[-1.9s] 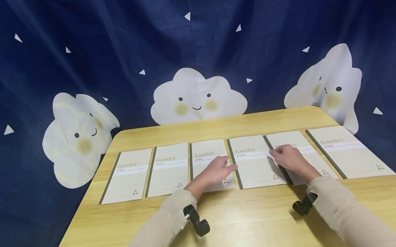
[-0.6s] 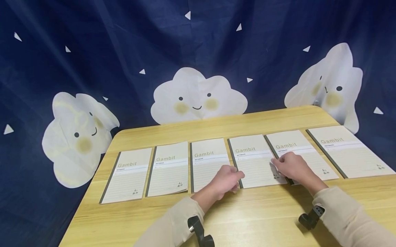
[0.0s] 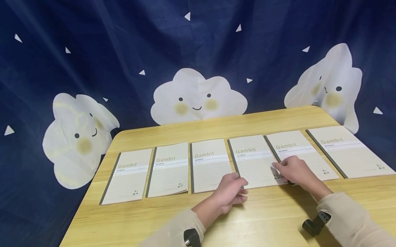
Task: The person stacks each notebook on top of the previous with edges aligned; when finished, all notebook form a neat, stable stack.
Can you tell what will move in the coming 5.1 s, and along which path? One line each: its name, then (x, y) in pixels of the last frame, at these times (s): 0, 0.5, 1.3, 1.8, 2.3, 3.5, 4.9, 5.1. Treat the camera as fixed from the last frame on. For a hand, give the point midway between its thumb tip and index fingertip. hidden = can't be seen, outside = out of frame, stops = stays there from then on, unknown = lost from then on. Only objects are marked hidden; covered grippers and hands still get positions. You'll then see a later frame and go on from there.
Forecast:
white Gambit notebook: (256, 161) (256, 161) (256, 160) (256, 161) (257, 161) (256, 162) (250, 158) (240, 157)
left hand: (244, 185) (242, 180) (243, 180) (245, 187) (251, 194) (245, 184) (236, 180) (225, 179)
right hand: (276, 171) (276, 170) (279, 169) (280, 171) (280, 171) (281, 173) (271, 172) (262, 173)

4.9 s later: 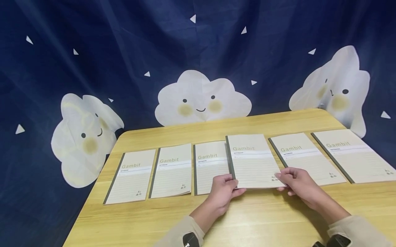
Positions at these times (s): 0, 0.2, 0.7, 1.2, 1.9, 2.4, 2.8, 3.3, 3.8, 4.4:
white Gambit notebook: (254, 161) (244, 159) (224, 162) (218, 163) (214, 165) stops
left hand: (239, 182) (229, 181) (206, 182) (202, 187) (201, 189) (201, 189) (206, 188) (237, 185) (266, 179) (289, 178)
right hand: (275, 175) (266, 176) (245, 176) (237, 177) (233, 179) (233, 181) (235, 180) (250, 171) (278, 159) (314, 154)

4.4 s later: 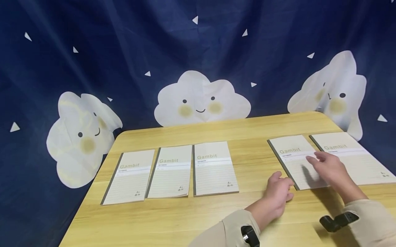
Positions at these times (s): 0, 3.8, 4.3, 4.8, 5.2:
white Gambit notebook: (302, 161) (301, 160) (292, 155) (275, 153) (258, 156)
left hand: (288, 179) (286, 182) (275, 178) (257, 177) (241, 180)
right hand: (313, 155) (324, 169) unknown

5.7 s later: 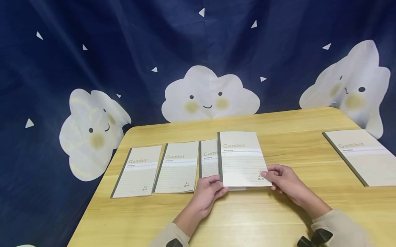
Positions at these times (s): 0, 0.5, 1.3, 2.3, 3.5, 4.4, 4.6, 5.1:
white Gambit notebook: (243, 158) (227, 161) (221, 162) stops
left hand: (224, 183) (208, 186) (208, 186) (203, 189) (161, 171) (159, 179) (158, 181) (158, 182)
right hand: (262, 174) (247, 176) (240, 176) (239, 174) (193, 198) (188, 190) stops

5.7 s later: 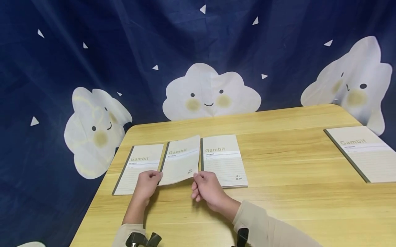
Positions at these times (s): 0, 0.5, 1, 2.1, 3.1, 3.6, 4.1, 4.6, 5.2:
white Gambit notebook: (180, 160) (183, 156) (201, 155) (223, 157) stops
left hand: (161, 176) (164, 175) (182, 173) (203, 174) (203, 173) (202, 175) (202, 175) (172, 164) (123, 167)
right hand: (191, 181) (199, 180) (221, 180) (243, 183) (245, 185) (246, 185) (247, 185) (231, 159) (184, 168)

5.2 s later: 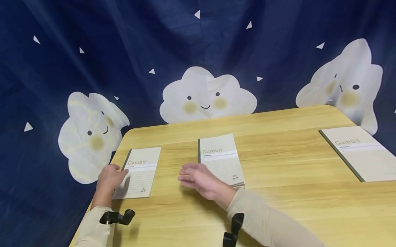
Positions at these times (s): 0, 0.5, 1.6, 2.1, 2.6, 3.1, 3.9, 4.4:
white Gambit notebook: (137, 172) (138, 173) (138, 173) (139, 174) (140, 174) (141, 173) (160, 158) (186, 153)
left hand: (121, 171) (119, 181) (119, 183) (119, 183) (120, 182) (121, 181) (141, 168) (167, 164)
right hand: (180, 170) (160, 182) (151, 186) (147, 191) (150, 188) (152, 185) (176, 169) (204, 164)

